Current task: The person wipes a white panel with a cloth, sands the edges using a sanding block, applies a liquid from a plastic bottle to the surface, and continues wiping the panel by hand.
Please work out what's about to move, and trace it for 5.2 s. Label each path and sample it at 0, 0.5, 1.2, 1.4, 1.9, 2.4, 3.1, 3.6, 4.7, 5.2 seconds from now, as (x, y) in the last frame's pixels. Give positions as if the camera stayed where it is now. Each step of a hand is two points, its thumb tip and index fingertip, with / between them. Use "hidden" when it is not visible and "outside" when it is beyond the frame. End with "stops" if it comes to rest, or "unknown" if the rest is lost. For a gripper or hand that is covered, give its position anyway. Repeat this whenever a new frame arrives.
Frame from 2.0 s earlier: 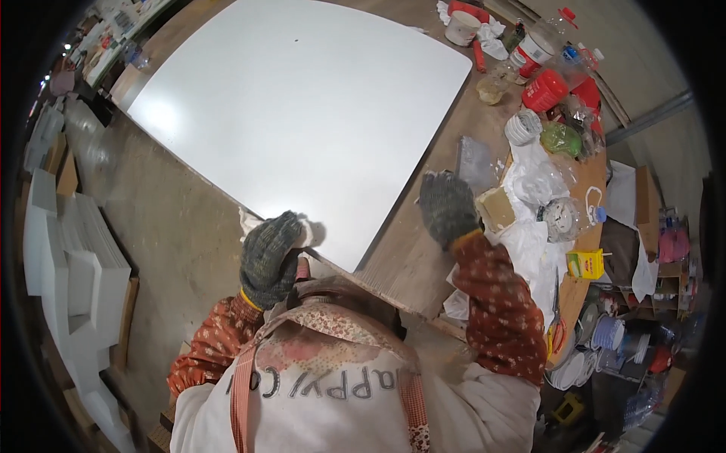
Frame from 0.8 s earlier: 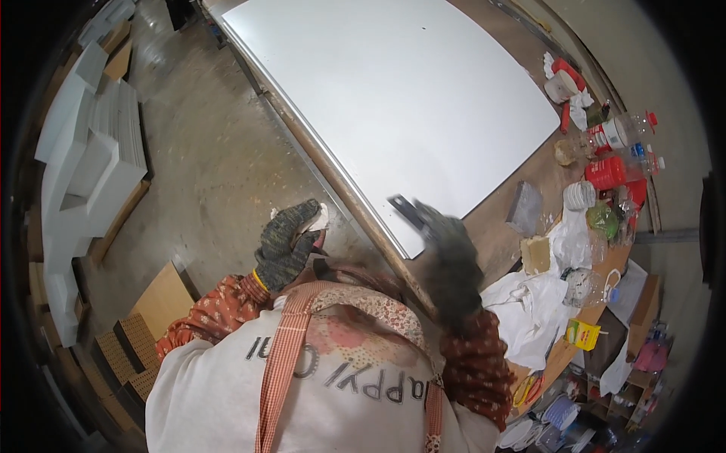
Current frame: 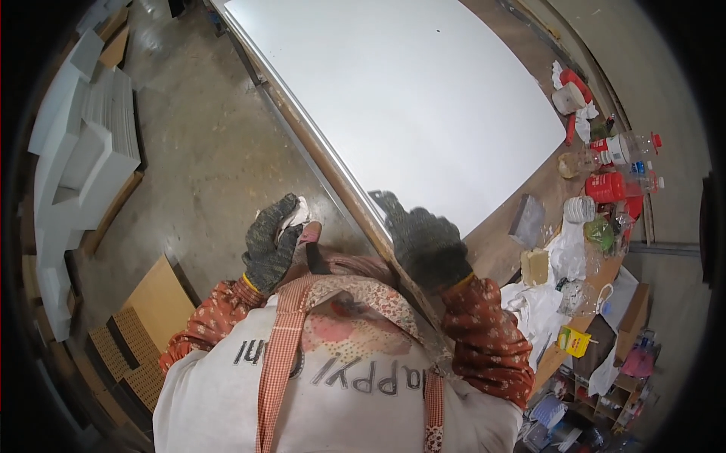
white wiping cloth: (296, 214) (281, 213) (263, 215) (260, 209) (270, 197) (271, 198) (268, 189) (263, 180) (311, 133) (322, 109)
thin black scraper blade: (378, 198) (342, 116) (344, 89) (340, 113) (336, 132) (328, 121) (315, 91) (306, 100) (465, 131) (462, 134)
left hand: (292, 225)/(289, 201) (280, 225)/(273, 203) (264, 221)/(257, 204) (261, 217)/(255, 199) (268, 207)/(264, 187) (269, 207)/(265, 187) (271, 199)/(269, 180) (265, 190)/(265, 173) (331, 138)/(321, 109) (350, 148)/(365, 135)
right hand: (395, 229)/(393, 202) (352, 131)/(348, 117) (345, 103)/(353, 101) (357, 132)/(350, 112) (355, 160)/(343, 127) (349, 145)/(345, 122) (325, 106)/(324, 92) (318, 120)/(314, 96) (457, 150)/(471, 135) (451, 153)/(465, 140)

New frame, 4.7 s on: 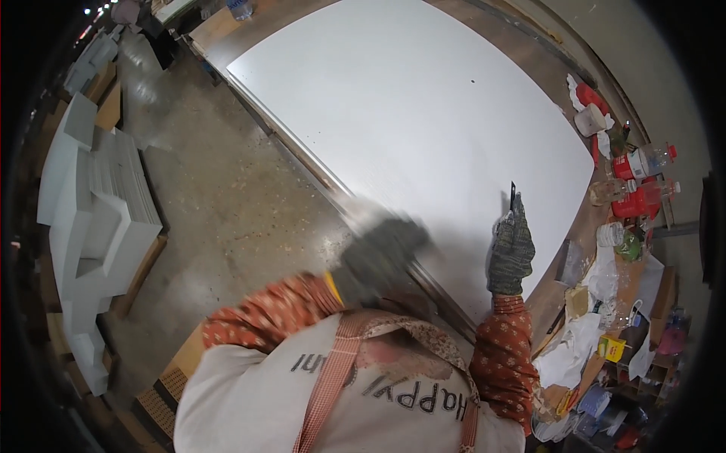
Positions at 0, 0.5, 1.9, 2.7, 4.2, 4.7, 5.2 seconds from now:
white wiping cloth: (363, 215) (372, 189) (334, 159) (273, 99) (430, 171) (290, 76) (291, 138)
thin black scraper blade: (513, 195) (508, 194) (416, 114) (349, 101) (531, 273) (511, 252) (362, 102)
left hand: (384, 217)/(370, 189) (409, 231)/(421, 213) (356, 193)/(372, 163) (278, 114)/(291, 93) (415, 223)/(443, 214) (313, 96)/(317, 87) (313, 175)/(331, 158)
right hand: (508, 216)/(518, 197) (501, 217)/(511, 200) (423, 139)/(424, 123) (362, 135)/(366, 118) (501, 298)/(518, 288) (491, 281)/(505, 269) (373, 138)/(376, 123)

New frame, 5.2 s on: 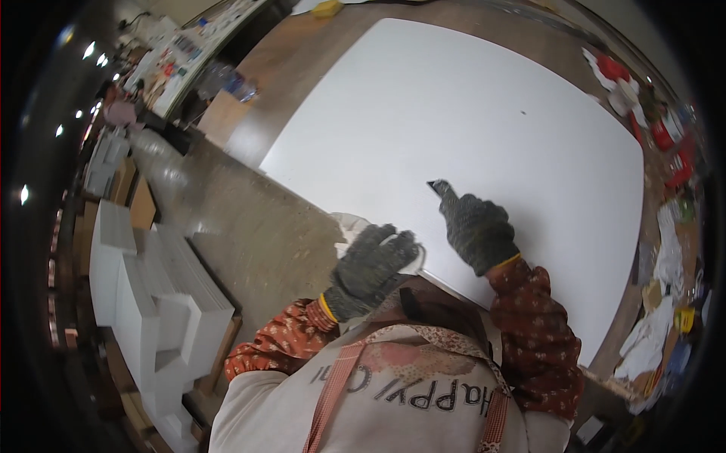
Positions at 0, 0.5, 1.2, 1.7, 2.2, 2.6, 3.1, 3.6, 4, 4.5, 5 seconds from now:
white panel with a small hole: (476, 159) (476, 159) (476, 159) (456, 145) (444, 143) (425, 149) (456, 153) (473, 189) (408, 188) (387, 165) (379, 152)
white wiping cloth: (369, 238) (308, 195) (277, 156) (266, 111) (344, 194) (424, 287) (406, 289) (310, 257) (323, 311) (270, 335) (278, 336)
thin black scraper blade: (436, 187) (462, 211) (616, 309) (634, 317) stops
left hand: (404, 270)/(417, 249) (329, 210)/(330, 190) (274, 152)/(270, 136) (271, 104)/(266, 95) (362, 208)/(356, 183) (455, 305)/(456, 279) (425, 307)/(427, 285) (309, 266)/(303, 249) (294, 298)/(297, 279) (272, 324)/(275, 327) (283, 329)/(266, 329)
right hand: (449, 212)/(447, 193) (476, 235)/(480, 213) (592, 315)/(618, 307) (479, 312)/(535, 291) (572, 170)/(586, 148) (572, 100)/(583, 93) (596, 162)/(607, 158) (559, 303)/(584, 290) (423, 371)/(418, 354) (472, 196)/(470, 169) (501, 61)/(513, 54)

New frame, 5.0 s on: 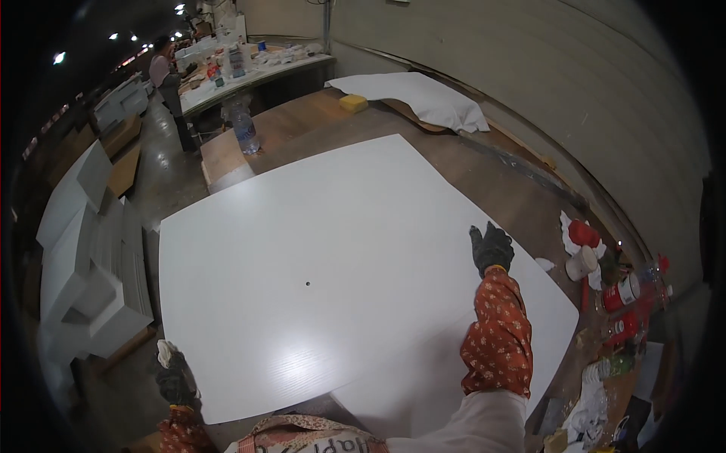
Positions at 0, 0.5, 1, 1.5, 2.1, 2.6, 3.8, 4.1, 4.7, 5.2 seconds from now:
white panel with a small hole: (323, 266) (339, 288) (392, 299) (403, 296) (379, 313) stops
white wiping cloth: (167, 356) (160, 296) (225, 228) (436, 322) (437, 324) (434, 318) (465, 329) (477, 273) (477, 250) (499, 276)
small clear plastic bottle with white cap: (590, 337) (590, 337) (590, 337) (590, 337) (590, 337) (592, 333) (500, 359) (547, 378) (537, 367) (537, 372)
left hand: (174, 354)/(161, 344) (162, 290)/(162, 290) (241, 227)/(233, 209) (449, 354)/(466, 332) (454, 355)/(465, 335) (456, 350)/(465, 328) (478, 317)/(482, 296) (494, 292)/(500, 282) (498, 278)/(504, 268) (504, 290)/(512, 281)
right hand: (474, 230)/(491, 226) (502, 340)/(522, 337) (494, 433)/(515, 437) (481, 429)/(512, 423) (591, 326)/(613, 337) (594, 316)/(612, 317) (468, 363)/(505, 339) (513, 361)/(550, 358) (509, 350)/(547, 357) (498, 353)/(546, 358)

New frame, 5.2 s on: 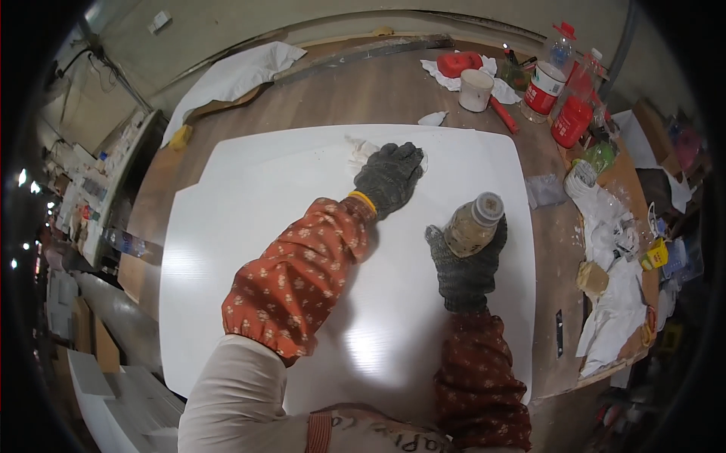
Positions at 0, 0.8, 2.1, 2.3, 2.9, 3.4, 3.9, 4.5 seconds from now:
white wiping cloth: (378, 156) (262, 199) (168, 230) (214, 204) (179, 227) (444, 141) (470, 191) (475, 219)
small clear plastic bottle with white cap: (472, 226) (435, 226) (478, 211) (475, 214) (460, 207) (621, 314) (626, 311) (615, 295)
left hand: (394, 166)/(396, 151) (252, 189)/(270, 177) (191, 204)/(190, 201) (245, 197)/(240, 189) (201, 218)/(197, 210) (469, 168)/(473, 158) (488, 212)/(498, 200) (502, 245)/(510, 230)
right hand: (423, 233)/(486, 200) (415, 234)/(456, 185) (462, 218)/(516, 203) (464, 222)/(506, 199) (427, 231)/(477, 199) (562, 326)/(600, 301) (572, 328)/(613, 308) (563, 319)/(597, 285)

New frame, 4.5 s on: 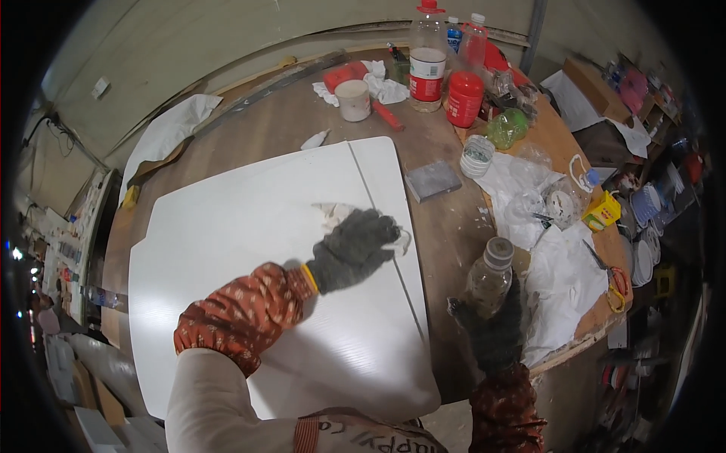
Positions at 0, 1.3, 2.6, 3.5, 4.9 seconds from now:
white wiping cloth: (354, 224) (313, 197) (366, 315) (302, 384) (261, 423)
small clear plastic bottle with white cap: (489, 279) (413, 153) (418, 139) stops
left hand: (389, 243)/(393, 227) (291, 196)/(288, 174) (391, 326)/(398, 302) (337, 410)/(342, 391) (281, 420)/(276, 411)
right hand: (458, 306)/(497, 265) (392, 182)/(405, 144) (454, 292)/(460, 256) (499, 411)/(508, 394) (392, 324)/(383, 303)

